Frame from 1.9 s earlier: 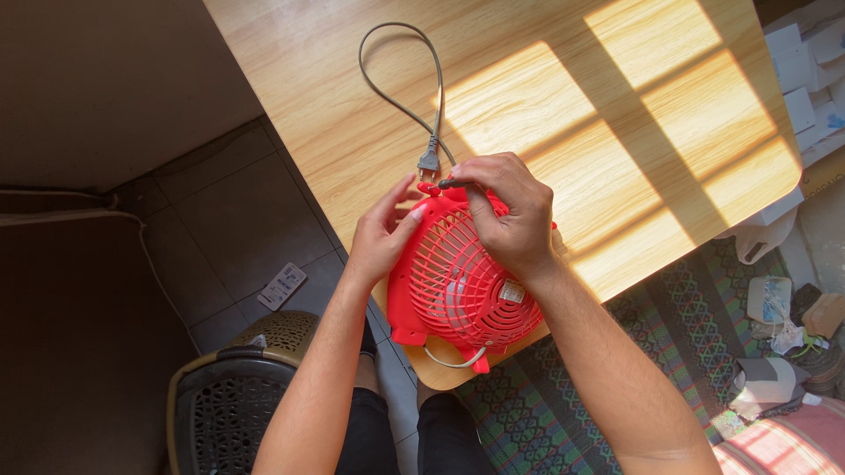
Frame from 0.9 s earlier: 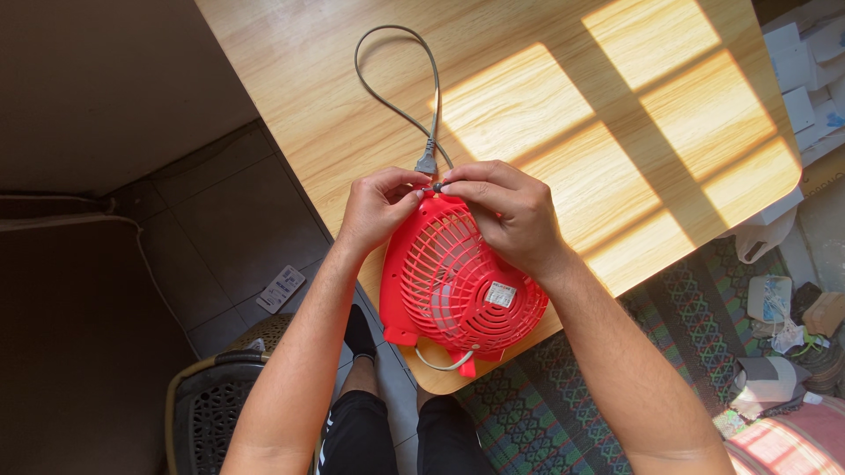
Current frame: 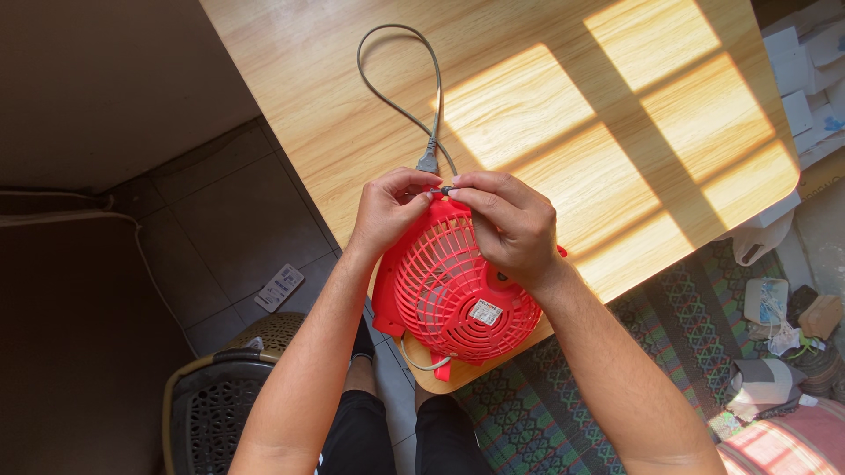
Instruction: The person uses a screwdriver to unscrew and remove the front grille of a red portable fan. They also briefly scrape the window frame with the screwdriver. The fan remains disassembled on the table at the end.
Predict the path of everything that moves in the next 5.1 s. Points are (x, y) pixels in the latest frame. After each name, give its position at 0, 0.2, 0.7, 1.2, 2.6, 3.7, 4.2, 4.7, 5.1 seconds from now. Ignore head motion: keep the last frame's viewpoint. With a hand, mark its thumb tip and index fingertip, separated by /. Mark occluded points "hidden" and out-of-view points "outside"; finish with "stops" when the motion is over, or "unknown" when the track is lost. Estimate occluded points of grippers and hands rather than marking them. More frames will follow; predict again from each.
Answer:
red portable fan: (457, 280) (457, 280) (454, 281) (450, 279) (453, 298) (453, 298) (453, 298) (453, 298) (463, 299)
small black screwdriver: (449, 190) (453, 192) (478, 200) (479, 205) (580, 237) (619, 341) (616, 339) (651, 355) (594, 332)
left hand: (429, 194)/(436, 180) (429, 195)/(436, 180) (430, 196)/(434, 191) (424, 199)/(422, 190) (406, 208)/(412, 198) (592, 376)/(580, 342) (575, 337)/(581, 308) (555, 456)/(561, 432) (458, 414)/(412, 401)
right hand: (469, 200)/(457, 189) (474, 197)/(461, 187) (505, 203)/(499, 196) (508, 209)/(501, 202) (619, 240)/(628, 229) (620, 343)/(640, 344) (605, 342)/(626, 334) (682, 349)/(671, 338) (578, 323)/(578, 308)

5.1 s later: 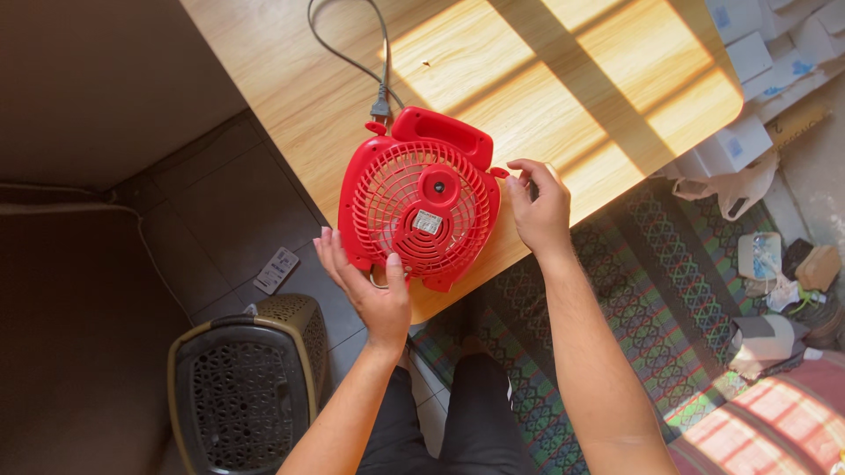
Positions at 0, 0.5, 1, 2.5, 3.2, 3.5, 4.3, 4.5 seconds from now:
small black screwdriver: (527, 186) (521, 207) (532, 244) (543, 239) (541, 237) (539, 233) (543, 226) (535, 228)
left hand: (391, 257)/(340, 232) (370, 221)/(353, 191) (357, 221)/(345, 200) (512, 246)/(514, 239) (514, 241)/(517, 235) (514, 240)/(518, 232) stops
right hand: (511, 178)/(510, 165) (502, 203)/(506, 199) (521, 243)/(519, 224) (531, 244)/(542, 229) (534, 237)/(539, 225) (530, 234)/(535, 223) (532, 228)/(544, 211) (536, 227)/(535, 218)

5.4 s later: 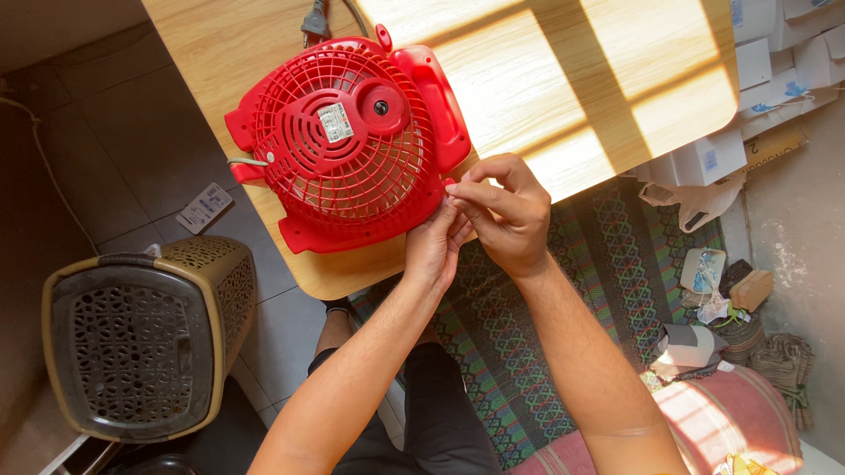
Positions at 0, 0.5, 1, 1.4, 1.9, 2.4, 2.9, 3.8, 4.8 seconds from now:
red portable fan: (349, 141) (348, 144) (348, 146) (347, 146) (345, 149) (342, 153) (341, 152) (346, 146) (320, 148)
small black screwdriver: (459, 193) (468, 185) (468, 183) (465, 190) (466, 186) (470, 181) (491, 180) hidden (501, 153)
left hand: (449, 199)/(453, 191) (449, 198)/(456, 192) (448, 198)/(457, 191) (448, 198)/(457, 190) (448, 199)/(454, 192) (446, 200)/(456, 192) (441, 199)/(456, 190) (441, 209)/(449, 196) (448, 233)/(462, 210)
right hand: (452, 195)/(456, 181) (469, 180)/(467, 170) (475, 179)/(470, 167) (464, 192)/(462, 176) (465, 186)/(464, 170) (465, 184)/(469, 167) (507, 166)/(503, 157) (454, 194)/(458, 184) (473, 141)/(476, 143)

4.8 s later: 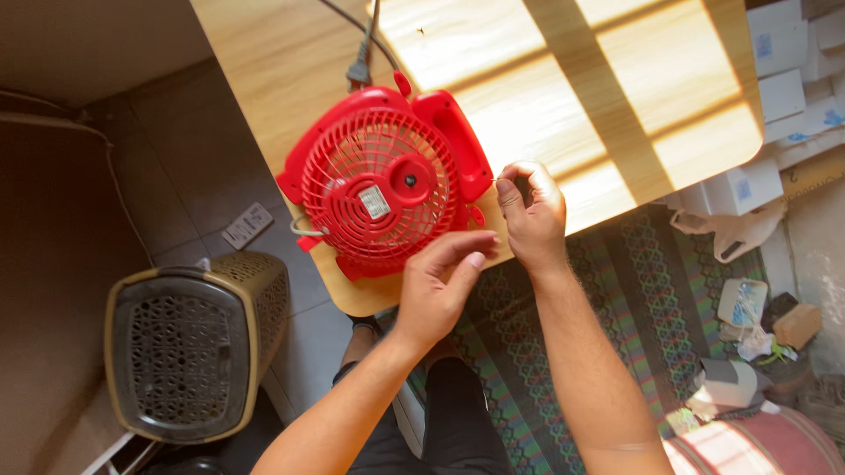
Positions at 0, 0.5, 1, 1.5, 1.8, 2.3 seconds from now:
small black screwdriver: (520, 189) (436, 59) (471, 169) (483, 196) (412, 132) outside
left hand: (475, 258)/(486, 239) (305, 61)/(308, 44) (386, 32)/(384, 16) (384, 22)/(380, 24) (302, 11)/(295, 7) outside
right hand: (495, 179)/(498, 180) (418, 58)/(423, 56) (451, 152)/(456, 153) (464, 176)/(474, 180) (390, 119)/(396, 113) outside

